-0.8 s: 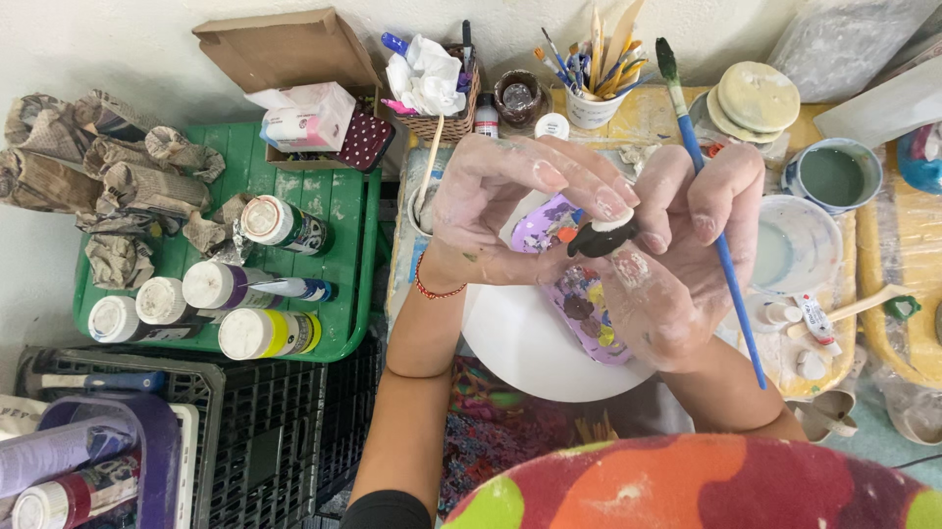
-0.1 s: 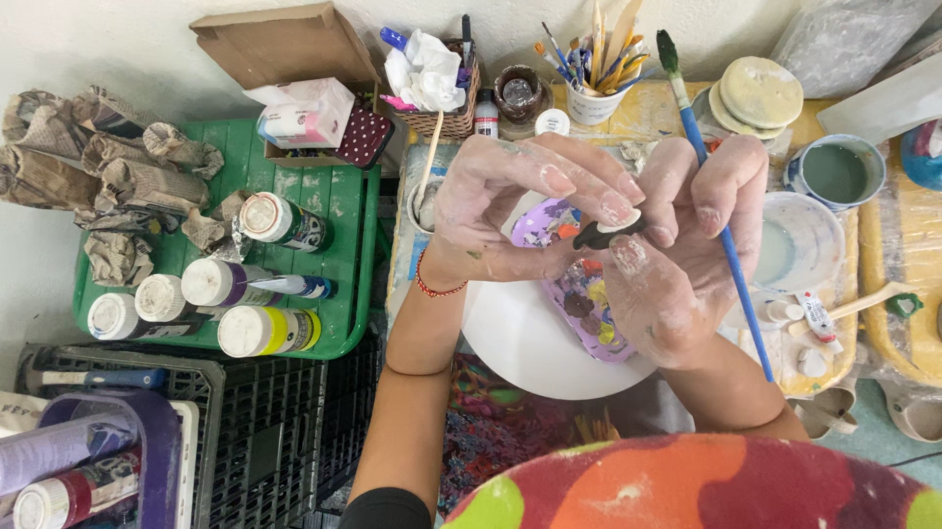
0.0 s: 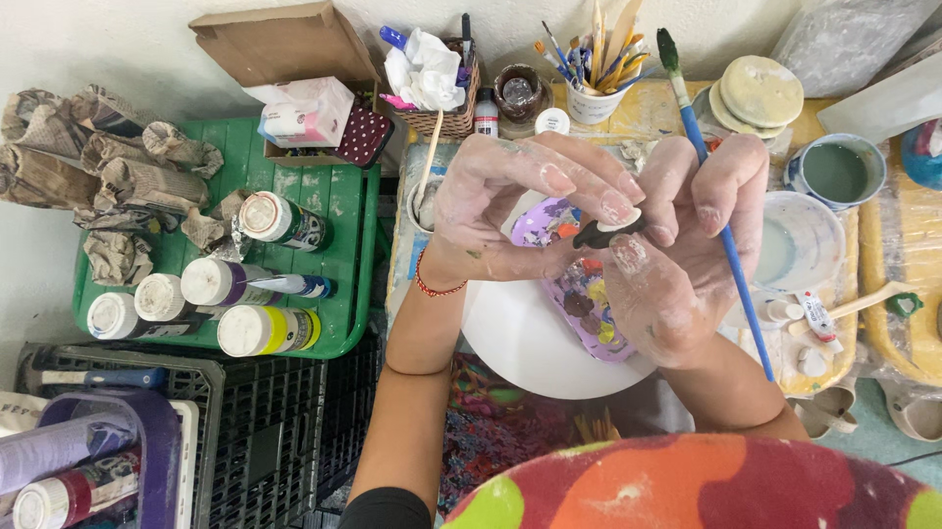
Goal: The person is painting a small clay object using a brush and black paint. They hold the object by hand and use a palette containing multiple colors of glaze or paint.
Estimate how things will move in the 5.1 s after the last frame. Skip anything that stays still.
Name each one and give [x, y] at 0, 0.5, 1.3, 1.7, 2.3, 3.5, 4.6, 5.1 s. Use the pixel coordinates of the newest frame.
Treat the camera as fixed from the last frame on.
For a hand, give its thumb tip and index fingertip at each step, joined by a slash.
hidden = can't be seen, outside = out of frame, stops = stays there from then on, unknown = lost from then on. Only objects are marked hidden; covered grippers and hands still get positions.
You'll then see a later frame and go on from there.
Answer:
small black-and-white clay piece: [608, 231] [609, 230] [608, 217] [606, 217] [606, 215] [600, 191] [604, 169] [610, 177]
blue-handled paintbrush: [717, 206] [717, 205] [713, 197] [712, 196] [710, 193] [723, 184] [765, 331] [721, 327]
left hand: [575, 255]/[566, 190] [575, 251]/[561, 190] [576, 253]/[565, 172] [572, 252]/[560, 173] [575, 250]/[565, 169] [579, 228]/[558, 140] [572, 187]/[623, 152] [578, 197]/[629, 159]
right hand: [623, 242]/[701, 220] [624, 242]/[705, 212] [622, 231]/[700, 206] [624, 233]/[696, 210] [621, 227]/[695, 204] [671, 200]/[705, 200] [711, 305]/[725, 303] [672, 296]/[686, 291]

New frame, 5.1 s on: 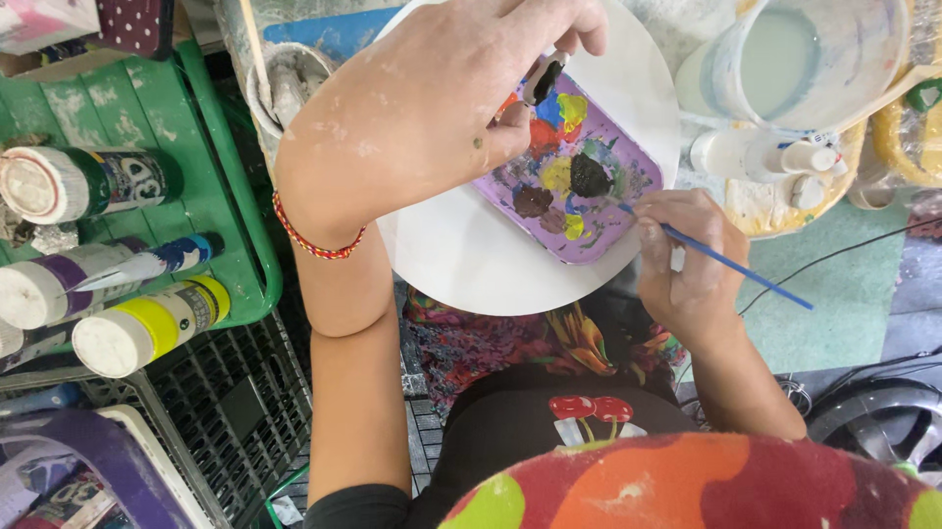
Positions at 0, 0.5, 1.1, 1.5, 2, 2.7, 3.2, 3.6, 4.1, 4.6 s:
small black-and-white clay piece: [546, 79] [546, 87] [555, 108] [578, 108] [577, 109] [582, 117] [583, 119] [584, 117] [594, 112] [609, 112]
blue-handled paintbrush: [701, 247] [700, 252] [827, 104] [706, 260] [690, 274] stops
left hand: [508, 112]/[568, 47] [521, 125]/[578, 49] [533, 136]/[583, 81] [547, 126]/[605, 78] [551, 129]/[605, 79] [558, 132]/[610, 89] [558, 137]/[605, 94] [553, 134]/[606, 93] [561, 133]/[616, 90] [554, 143]/[629, 94]
right hand: [644, 215]/[659, 209] [644, 222]/[651, 215] [799, 120]/[801, 115] [668, 229]/[680, 225] [647, 241]/[657, 238] [645, 245]/[657, 242] stops

